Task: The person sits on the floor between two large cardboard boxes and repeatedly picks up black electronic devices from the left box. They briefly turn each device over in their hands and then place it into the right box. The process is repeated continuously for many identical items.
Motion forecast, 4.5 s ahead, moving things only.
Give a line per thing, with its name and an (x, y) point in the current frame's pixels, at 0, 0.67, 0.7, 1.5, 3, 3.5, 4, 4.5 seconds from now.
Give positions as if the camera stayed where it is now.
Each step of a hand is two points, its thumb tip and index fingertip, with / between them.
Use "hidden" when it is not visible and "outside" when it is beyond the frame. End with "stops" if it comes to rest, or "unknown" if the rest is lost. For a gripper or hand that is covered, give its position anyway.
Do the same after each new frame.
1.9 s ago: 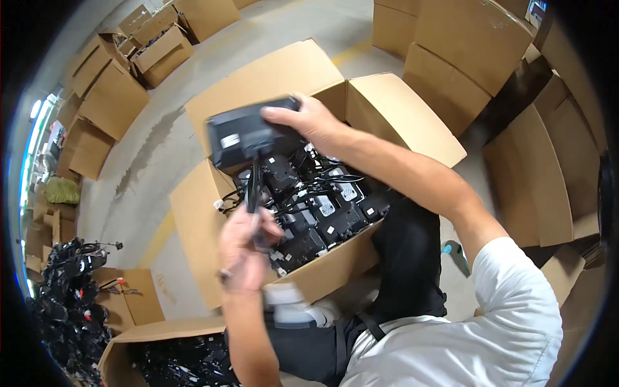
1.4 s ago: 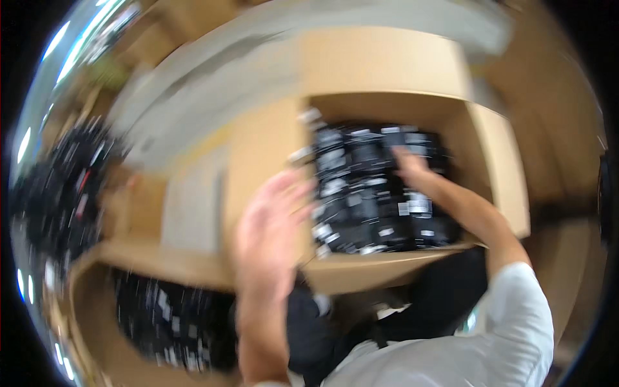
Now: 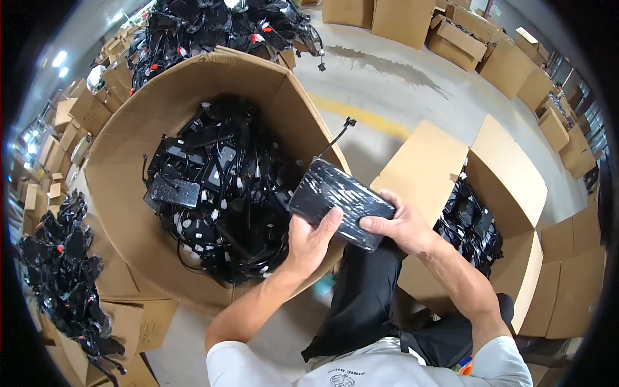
black display unit with cables: (340, 203) (436, 202) (428, 202) (427, 213) (482, 236) hidden hidden hidden
black display unit with cables: hidden (224, 213) (214, 215) (454, 228) (485, 232) (492, 234) stops
left hand: (334, 213)/(329, 193) (232, 221)/(224, 214) (225, 223)/(216, 215) (418, 261)/(382, 217) (266, 169)/(272, 164) (239, 221)/(235, 219) (262, 226)/(258, 222) (299, 206)/(283, 203)
right hand: (365, 228)/(366, 201) (454, 225)/(454, 199) (449, 226)/(447, 200) (446, 299)/(454, 254) (490, 238)/(481, 242) (493, 244)/(488, 255) (478, 238)/(477, 235) (365, 252)/(361, 232)

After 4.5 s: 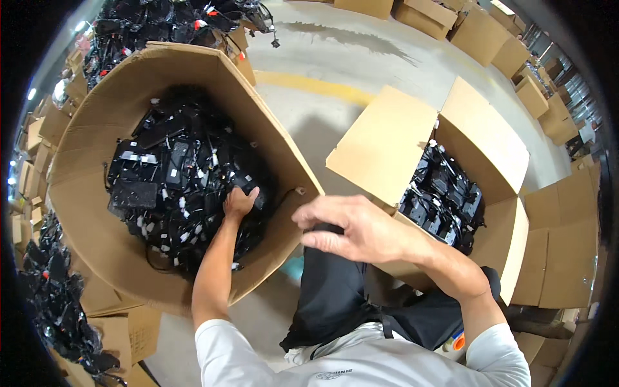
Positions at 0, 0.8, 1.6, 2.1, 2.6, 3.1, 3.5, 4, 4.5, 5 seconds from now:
black display unit with cables: (247, 189) (372, 154) (353, 257) (448, 224) (525, 166) (478, 220) (478, 221) hidden hidden hidden
black display unit with cables: hidden hidden (290, 299) (444, 232) (523, 168) (481, 219) (478, 221) hidden hidden hidden
black display unit with cables: hidden hidden hidden hidden hidden hidden hidden (214, 239) (265, 189) (385, 196)
left hand: (257, 191)/(241, 190) (240, 205)/(232, 197) (239, 293)/(247, 234) (402, 193)/(407, 186) (496, 208)/(488, 205) (463, 158)/(471, 149) (221, 187)/(216, 182) (205, 249)/(204, 242) (232, 201)/(230, 166) (219, 210)/(214, 201)
right hand: (309, 241)/(304, 217) (372, 162)/(368, 144) (376, 275)/(364, 273) (467, 248)/(493, 211) (538, 197)/(534, 180) (486, 219)/(479, 224) (481, 220)/(474, 218) (483, 192)/(477, 196) (287, 175)/(280, 172) (415, 207)/(410, 189)

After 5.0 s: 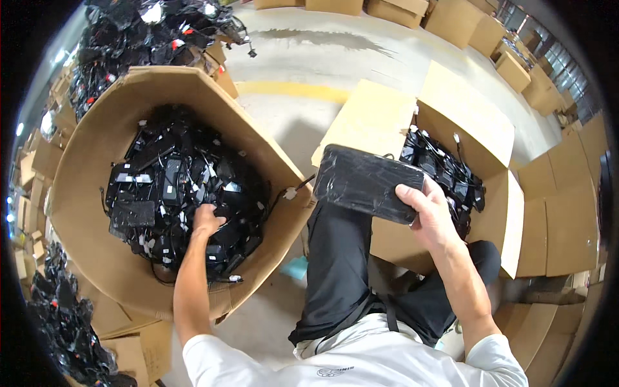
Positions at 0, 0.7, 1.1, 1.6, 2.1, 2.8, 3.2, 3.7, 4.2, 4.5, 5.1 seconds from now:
black display unit with cables: (369, 182) (372, 264) (419, 231) (477, 181) (483, 205) (465, 221) hidden hidden hidden hidden hidden
black display unit with cables: (222, 213) (363, 253) (441, 258) (491, 195) (488, 206) (466, 221) (470, 224) stops
black display unit with cables: hidden hidden hidden hidden hidden hidden hidden hidden (238, 212) (217, 209) (225, 193)
left hand: (218, 219)/(211, 210) (352, 297)/(351, 265) (412, 267)/(388, 203) (476, 204)/(470, 183) (472, 217)/(467, 214) (468, 221)/(458, 208) (264, 174)/(258, 180) (246, 242)/(245, 216) (251, 239)/(245, 221) (211, 216)/(206, 209) (193, 216)/(208, 198)
right hand: (400, 188)/(393, 172) (373, 205)/(349, 223) (445, 227)/(430, 213) (528, 172)/(523, 149) (531, 205)/(507, 206) (485, 195)/(489, 185) (464, 191)/(465, 180) (445, 191)/(447, 179) (448, 199)/(449, 187) (444, 192)/(444, 182) (309, 210)/(306, 189)

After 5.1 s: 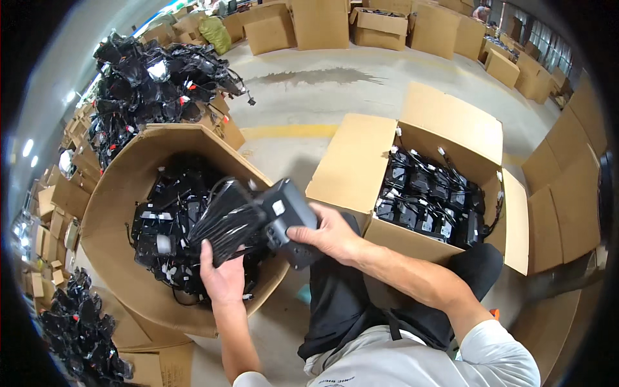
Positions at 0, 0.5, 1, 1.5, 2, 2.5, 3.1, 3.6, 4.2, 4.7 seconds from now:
black display unit with cables: (227, 223) (240, 220) (326, 179) (280, 240) (371, 227) (405, 231) (464, 172) (452, 219) (451, 228) hidden
black display unit with cables: (292, 223) (307, 237) (312, 227) (312, 265) (405, 252) (433, 242) (477, 175) (458, 218) (453, 225) (455, 226)
left hand: (204, 241)/(215, 227) (239, 243)/(227, 233) (315, 289)/(320, 274) (276, 259)/(263, 234) (369, 278)/(332, 214) (378, 239)/(363, 215) (459, 174)/(456, 175) (447, 217)/(445, 223) (437, 185)/(431, 181) (207, 250)/(197, 246)
right hand: (289, 229)/(289, 215) (329, 251)/(319, 223) (332, 244)/(322, 224) (341, 228)/(329, 220) (411, 218)/(397, 214) (446, 221)/(438, 210) (484, 169)/(476, 158) (466, 215)/(467, 209) (456, 235)/(455, 217) (454, 228)/(454, 216)

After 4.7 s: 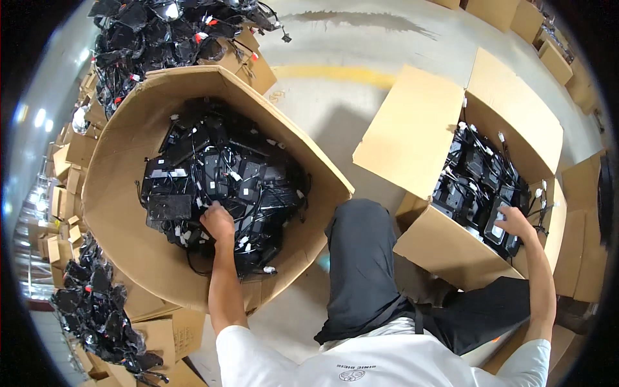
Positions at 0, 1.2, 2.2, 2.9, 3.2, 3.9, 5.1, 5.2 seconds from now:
pair of black display units with cables: hidden (252, 219) (443, 240) (519, 234) (520, 171) (482, 195) (480, 207) (480, 207)
black display unit with cables: hidden hidden hidden hidden hidden hidden (196, 213) (204, 203)
left hand: (224, 209)/(212, 205) (174, 234)/(176, 247) (400, 175)/(430, 179) (510, 249)/(522, 184) (473, 139)/(475, 131) (478, 196)/(474, 196) (176, 196)/(170, 201) (184, 196)/(182, 195)
right hand: (496, 223)/(498, 209) (373, 230)/(372, 165) (501, 169)/(489, 178) (525, 250)/(538, 194) (567, 188)/(575, 160) (508, 203)/(513, 189) (474, 185)/(474, 170) (454, 182)/(451, 165)

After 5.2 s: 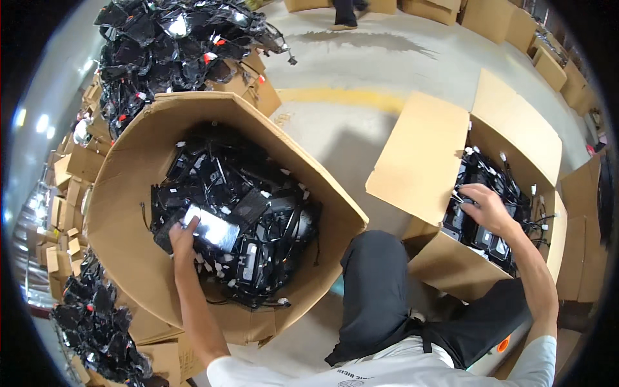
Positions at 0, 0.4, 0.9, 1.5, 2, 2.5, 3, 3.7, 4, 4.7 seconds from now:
black display unit with cables: (211, 228) (166, 250) (246, 236) (370, 264) (505, 232) (477, 193) (460, 205) (455, 208) (461, 211) hidden
black display unit with cables: (250, 208) (226, 247) (312, 166) (353, 256) (522, 252) (480, 195) (464, 204) (457, 208) (463, 212) (484, 261)
left hand: (191, 222)/(188, 220) (134, 226)/(143, 217) (192, 231)/(214, 212) (319, 294)/(296, 222) (436, 246)/(451, 211) (475, 197)/(469, 194) (449, 210)/(443, 210) (284, 233)/(261, 220) (277, 256)/(275, 257) (265, 281)/(295, 258)
right hand: (462, 208)/(460, 191) (310, 239)/(308, 207) (332, 172)/(325, 171) (418, 291)/(449, 226) (555, 241)/(555, 212) (490, 224)/(480, 211) (467, 230)/(477, 199) (462, 224)/(466, 208) (469, 225)/(472, 211) (404, 213)/(345, 224)

